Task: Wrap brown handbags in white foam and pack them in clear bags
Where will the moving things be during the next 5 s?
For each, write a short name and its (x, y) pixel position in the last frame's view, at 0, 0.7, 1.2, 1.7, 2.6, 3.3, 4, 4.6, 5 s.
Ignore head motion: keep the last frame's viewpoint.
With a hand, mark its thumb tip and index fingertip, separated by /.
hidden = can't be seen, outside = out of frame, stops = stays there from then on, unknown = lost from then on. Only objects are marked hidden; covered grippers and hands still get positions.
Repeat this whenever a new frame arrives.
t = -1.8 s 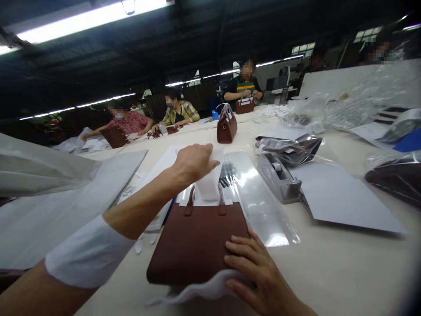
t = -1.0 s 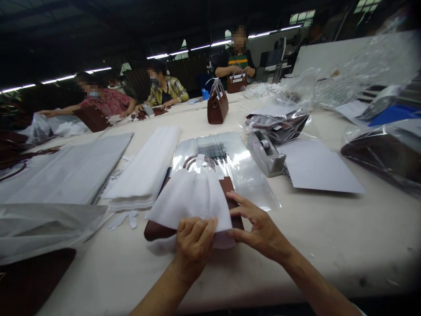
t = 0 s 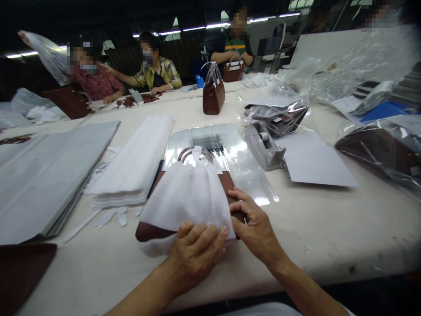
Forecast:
white foam wrapping sheet: (189, 198) (185, 203) (184, 202) (182, 202) (185, 202) (179, 205) (181, 216) (175, 216) (175, 215)
piece of clear tape: hidden hidden hidden (278, 159) (223, 251) hidden hidden hidden hidden
left hand: (219, 243)/(226, 232) (207, 248)/(221, 244) unknown
right hand: (231, 216)/(228, 215) (268, 163)/(265, 156) (272, 133)/(272, 138) (280, 156)/(280, 161) (222, 252)/(235, 236) (185, 209)/(178, 189) (164, 225)/(145, 210) (158, 254)/(133, 255) (160, 255)/(137, 256)

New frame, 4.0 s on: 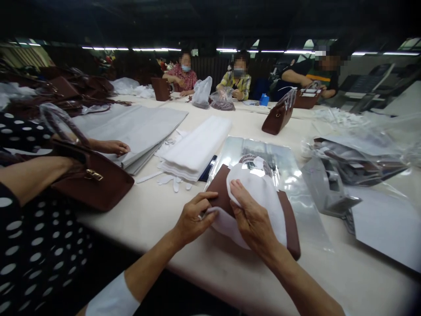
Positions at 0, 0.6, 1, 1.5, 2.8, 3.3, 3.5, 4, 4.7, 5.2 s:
brown leather handbag: (250, 206) (250, 206) (250, 206) (250, 206) (241, 201) (243, 202) (241, 201) (244, 199) (245, 202) (245, 206)
white foam wrapping sheet: (253, 204) (246, 201) (246, 201) (245, 202) (239, 201) (243, 202) (242, 201) (242, 199) (246, 201) (242, 202)
piece of clear tape: hidden hidden hidden hidden hidden hidden hidden (352, 212) (348, 212) (213, 201)
left hand: (214, 212)/(211, 217) (212, 207)/(208, 204) (209, 204)/(210, 202) (201, 192)/(206, 184) (208, 209)/(217, 198) (210, 211)/(216, 198) (210, 210)/(217, 198) (209, 209)/(216, 198) (211, 211)/(217, 199) (210, 214)/(210, 188)
right hand: (236, 203)/(228, 185) (224, 222)/(207, 212) (225, 224)/(209, 215) (215, 234)/(205, 224) (349, 203)/(346, 207) (348, 217)/(351, 221) (362, 199)/(365, 203) (355, 214)/(352, 219) (342, 204)/(344, 210) (216, 208)/(215, 205)

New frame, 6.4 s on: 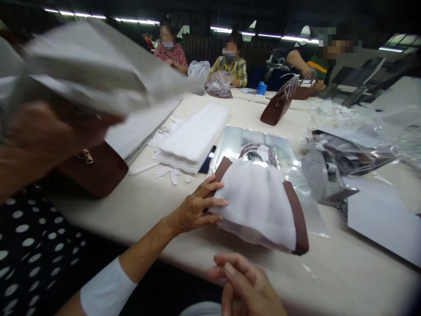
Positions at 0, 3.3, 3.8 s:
brown leather handbag: (257, 202) (386, 221) (386, 221)
white foam wrapping sheet: (255, 202) (389, 245) (389, 245)
clear printed plastic bag: (266, 167) (249, 160) (254, 162)
left hand: (221, 219)/(226, 205) (217, 182)/(222, 174) (240, 172)/(239, 174)
right hand: (230, 258)/(218, 254) (268, 192)/(266, 193) (244, 179)/(242, 180)

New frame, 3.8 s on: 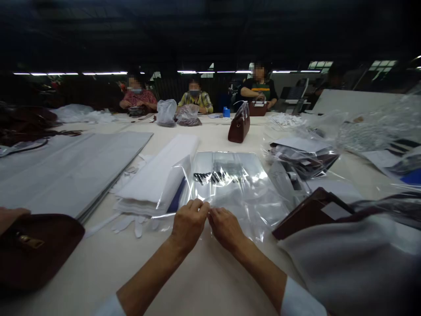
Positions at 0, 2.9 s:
clear printed plastic bag: (220, 191) (228, 186)
left hand: (204, 209)/(205, 211) (226, 213)/(225, 213)

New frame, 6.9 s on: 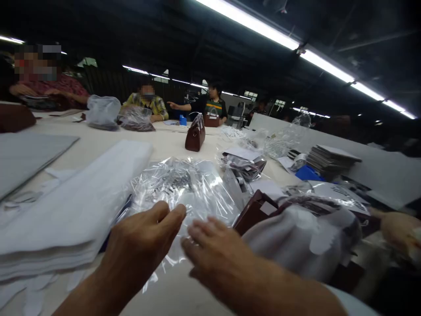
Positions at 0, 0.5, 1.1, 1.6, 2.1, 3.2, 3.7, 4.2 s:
brown leather handbag: (299, 246) (273, 295) outside outside (214, 289) (209, 267) (205, 263) (202, 259)
white foam wrapping sheet: (303, 244) (274, 297) outside outside (215, 285) (211, 262) (207, 261) (202, 260)
clear printed plastic bag: (178, 200) (183, 206) (182, 203) (181, 210) (193, 200) (190, 207) (192, 206) (189, 225)
left hand: (177, 220)/(183, 212) (177, 224)/(178, 218) (190, 242)/(192, 232) outside/(167, 296) outside (124, 294)/(127, 277) (128, 290)/(134, 269) outside

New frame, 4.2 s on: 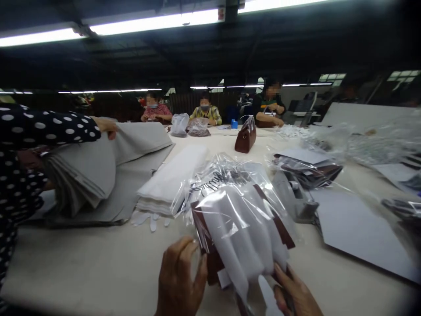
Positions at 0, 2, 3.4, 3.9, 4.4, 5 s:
brown leather handbag: (242, 233) (232, 204) stops
white foam wrapping sheet: (242, 233) (232, 201) stops
white cardboard sheet: (359, 228) (351, 221) (349, 213) hidden hidden (241, 208)
right hand: (272, 263)/(268, 260) (359, 247)/(346, 233) (349, 235)/(341, 224) unknown

